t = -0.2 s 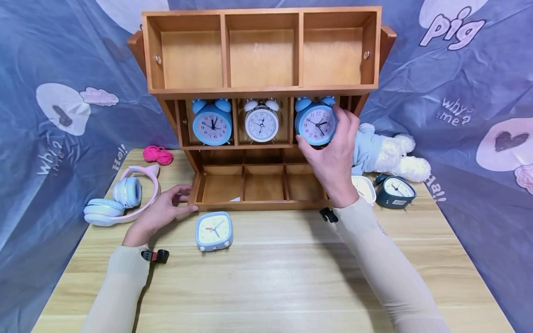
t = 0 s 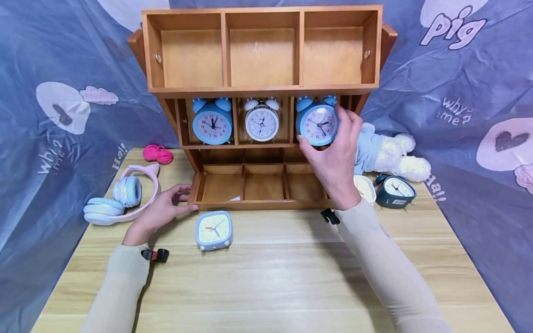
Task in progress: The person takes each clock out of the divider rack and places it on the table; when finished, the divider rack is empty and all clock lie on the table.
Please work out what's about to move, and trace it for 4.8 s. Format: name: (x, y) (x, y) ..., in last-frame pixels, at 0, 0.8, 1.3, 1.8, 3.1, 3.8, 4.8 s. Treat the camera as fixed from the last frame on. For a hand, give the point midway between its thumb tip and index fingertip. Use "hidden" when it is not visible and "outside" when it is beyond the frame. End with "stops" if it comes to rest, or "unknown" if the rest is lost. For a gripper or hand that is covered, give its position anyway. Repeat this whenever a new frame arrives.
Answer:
blue twin-bell alarm clock: (318, 124) (315, 143) (300, 165) (293, 182) (261, 228) stops
right hand: (323, 119) (320, 138) (305, 162) (296, 180) (262, 228) (262, 230) (263, 224)

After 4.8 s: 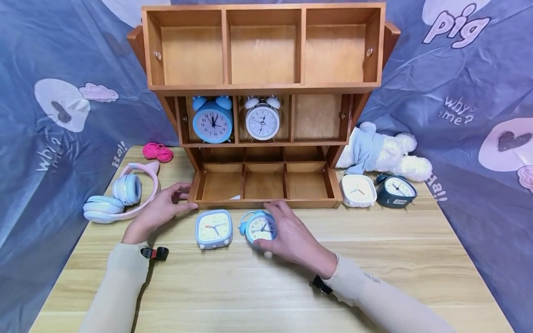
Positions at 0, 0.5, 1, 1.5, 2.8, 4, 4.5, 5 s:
white twin-bell alarm clock: (262, 121) (262, 121) (262, 121) (262, 122) (262, 122) (264, 121) (269, 131) (276, 144)
right hand: (263, 224) (268, 178) (269, 135) (267, 121) (266, 119) (268, 118) (271, 128) (279, 143)

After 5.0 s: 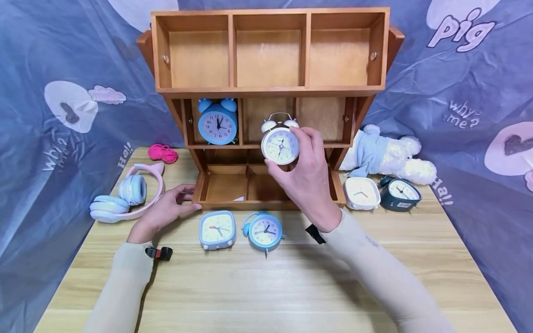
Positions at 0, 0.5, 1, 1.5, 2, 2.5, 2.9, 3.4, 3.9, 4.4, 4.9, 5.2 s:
white twin-bell alarm clock: (281, 146) (293, 164) (307, 187) (309, 207) (308, 227) (305, 230) (304, 229) (304, 229) (304, 229) (304, 229) (310, 222) (310, 222)
right hand: (284, 145) (299, 164) (313, 189) (314, 210) (313, 230) (310, 233) (307, 233) (308, 233) (309, 232) (310, 227) (307, 223) (299, 216)

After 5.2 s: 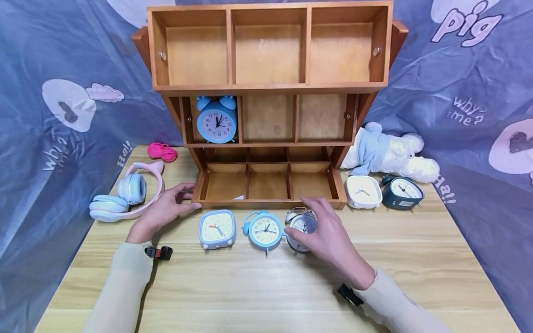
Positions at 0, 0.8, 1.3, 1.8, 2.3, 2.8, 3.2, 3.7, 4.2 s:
blue twin-bell alarm clock: (217, 123) (217, 123) (217, 123) (216, 123) (217, 123) (216, 122) (214, 123) (214, 125) (217, 134)
right hand: (299, 215) (245, 165) (212, 125) (207, 117) (209, 115) (209, 114) (208, 114) (206, 118) (210, 128)

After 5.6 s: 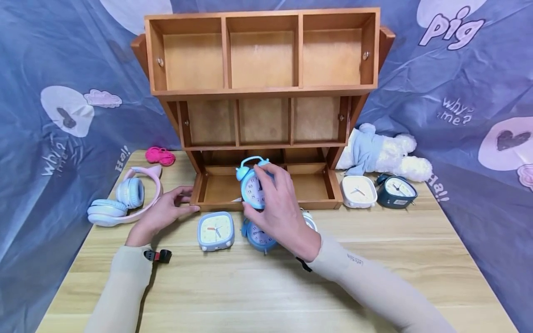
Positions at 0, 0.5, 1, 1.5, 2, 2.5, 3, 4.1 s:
blue twin-bell alarm clock: (258, 189) (283, 200) (315, 204) (333, 216) (337, 227) (335, 230) stops
right hand: (253, 185) (282, 199) (317, 201) (336, 210) (340, 224) (338, 228) (338, 228) (348, 208)

